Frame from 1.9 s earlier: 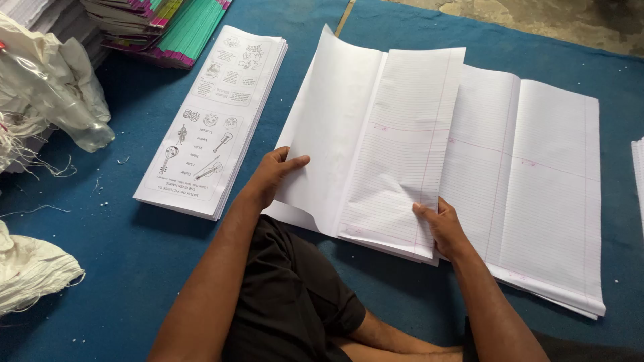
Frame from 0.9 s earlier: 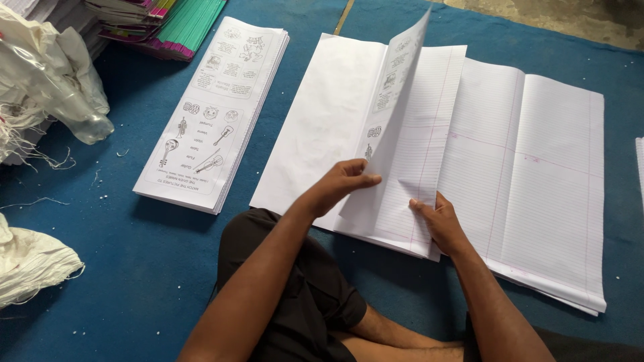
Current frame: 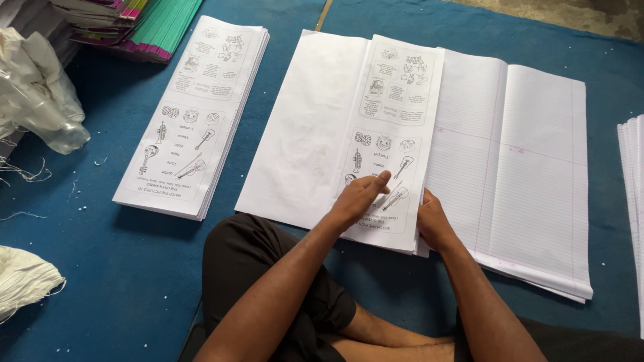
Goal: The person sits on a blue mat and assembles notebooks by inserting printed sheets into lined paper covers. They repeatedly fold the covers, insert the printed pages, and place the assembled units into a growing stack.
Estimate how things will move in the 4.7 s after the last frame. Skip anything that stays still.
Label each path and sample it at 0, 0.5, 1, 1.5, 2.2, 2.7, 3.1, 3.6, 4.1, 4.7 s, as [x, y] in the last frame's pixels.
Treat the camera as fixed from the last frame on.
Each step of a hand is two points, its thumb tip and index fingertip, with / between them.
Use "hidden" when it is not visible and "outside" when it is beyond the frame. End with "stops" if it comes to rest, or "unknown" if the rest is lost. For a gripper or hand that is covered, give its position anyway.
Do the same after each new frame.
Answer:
white printed picture sheet: [394, 141] [391, 142] [393, 141] [394, 129] [394, 122] [390, 139] [393, 122] [383, 131] stops
left hand: [388, 172]/[387, 193] [336, 169]/[330, 161] [361, 179]/[359, 180] [362, 166]/[368, 172] [358, 163]/[367, 168] [358, 184]/[357, 180] [360, 177]/[358, 169] [357, 180]/[356, 171] [345, 163]/[350, 173] [352, 167]/[356, 171]
right hand: [404, 197]/[400, 190] [402, 196]/[408, 185] [407, 194]/[409, 179] [449, 177]/[420, 175] [460, 162]/[414, 164] [403, 194]/[403, 198] [409, 184]/[415, 169] [403, 182]/[407, 172] [405, 179]/[414, 176] [408, 177]/[410, 180]

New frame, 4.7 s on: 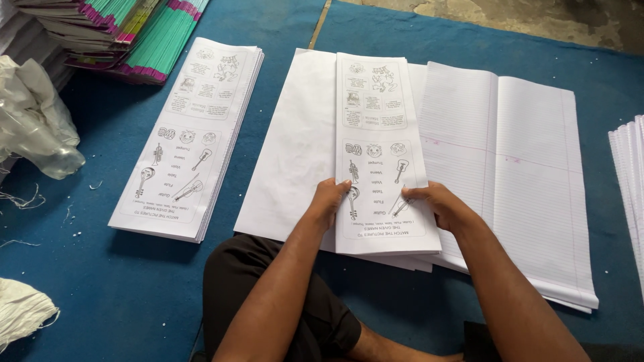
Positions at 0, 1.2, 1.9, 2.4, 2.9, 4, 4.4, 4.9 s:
white printed picture sheet: [379, 148] [390, 66] [408, 69] [406, 66] [398, 79] [368, 57] [280, 68] [203, 114]
left hand: [349, 182]/[353, 186] [328, 106]/[335, 97] [346, 128]/[350, 133] [342, 123]/[348, 130] [334, 133]/[336, 140] [300, 97]/[302, 111] [217, 94]/[219, 91] [148, 132]/[146, 130]
right hand: [404, 192]/[406, 193] [418, 109]/[426, 94] [418, 132]/[427, 97] [414, 124]/[416, 112] [400, 137]/[409, 112] [374, 127]/[378, 123] [292, 122]/[295, 114] [209, 155]/[219, 139]

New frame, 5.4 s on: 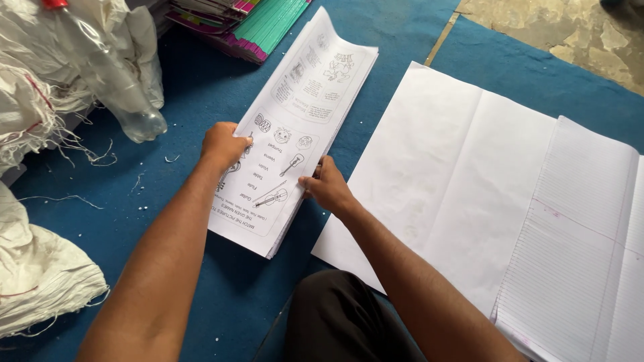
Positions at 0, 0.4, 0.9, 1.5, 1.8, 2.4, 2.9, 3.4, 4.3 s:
left hand: [249, 140]/[247, 136] [248, 142]/[245, 139] [250, 143]/[244, 136] [281, 141]/[269, 110] [395, 171]/[397, 151] [492, 266]/[485, 253] [524, 317]/[517, 307] [519, 318]/[515, 310] [536, 336]/[517, 311]
right hand: [301, 176]/[313, 160] [300, 173]/[314, 154] [298, 172]/[328, 151] [328, 178]/[347, 163] [390, 189]/[407, 170] [550, 275]/[558, 264] outside/[552, 350] outside/[542, 361] outside

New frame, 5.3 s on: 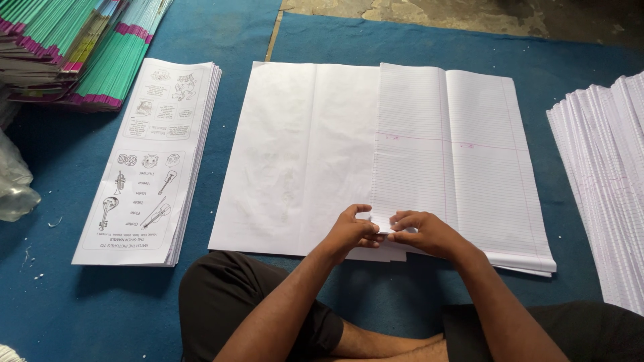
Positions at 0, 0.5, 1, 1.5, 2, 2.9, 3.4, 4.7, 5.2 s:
large lined paper sheet: [453, 159] [453, 158] [452, 158] [451, 160] [445, 161] [428, 162] stops
left hand: [375, 227]/[366, 209] [377, 224]/[369, 207] [382, 229]/[371, 210] [380, 234]/[365, 216] [380, 203]/[371, 220] [374, 215]/[365, 210] stops
right hand: [390, 238]/[394, 233] [392, 234]/[395, 230] [390, 230]/[391, 232] [409, 212]/[407, 220] [395, 226]/[395, 224] [488, 184]/[525, 165] [629, 139]/outside outside outside

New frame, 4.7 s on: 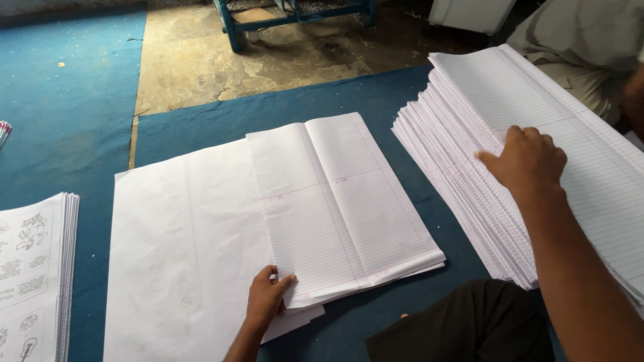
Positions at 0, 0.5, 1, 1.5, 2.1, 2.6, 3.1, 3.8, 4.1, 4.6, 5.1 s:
folded bundle of lined pages: [548, 136] [519, 137] [409, 152] [354, 170] [373, 189] [371, 205] [372, 188] stops
large lined paper sheet: [335, 199] [331, 198] [327, 198] [315, 201] [318, 200] stops
right hand: [484, 157]/[513, 145] [474, 140]/[487, 140] [383, 127]/[390, 124] [357, 135]/[369, 137] [400, 183]/[413, 173] [399, 219]/[408, 223] [398, 209]/[411, 195] [396, 210]/[408, 191] [394, 210]/[406, 196] stops

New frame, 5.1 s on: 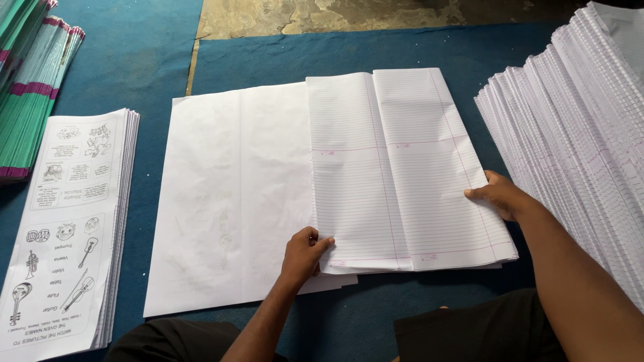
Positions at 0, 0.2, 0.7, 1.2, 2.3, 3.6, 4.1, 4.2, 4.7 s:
folded bundle of lined pages: [438, 163] [439, 162] [438, 162] [444, 136] hidden hidden hidden hidden hidden
large lined paper sheet: [381, 166] [382, 166] [374, 163] [422, 160] [433, 161] [357, 154] [307, 177] stops
left hand: [331, 239]/[324, 244] [332, 238]/[325, 244] [356, 219]/[352, 226] [475, 212]/[461, 216] [426, 231]/[421, 233] [280, 229]/[281, 230] [177, 252]/[159, 250] [176, 252]/[158, 250] [175, 260]/[158, 257]
right hand: [463, 192]/[479, 178] [464, 193]/[481, 179] [463, 194]/[479, 182] [468, 140]/[450, 164] [464, 195]/[480, 191] [381, 189]/[380, 177] [327, 208]/[330, 196] stops

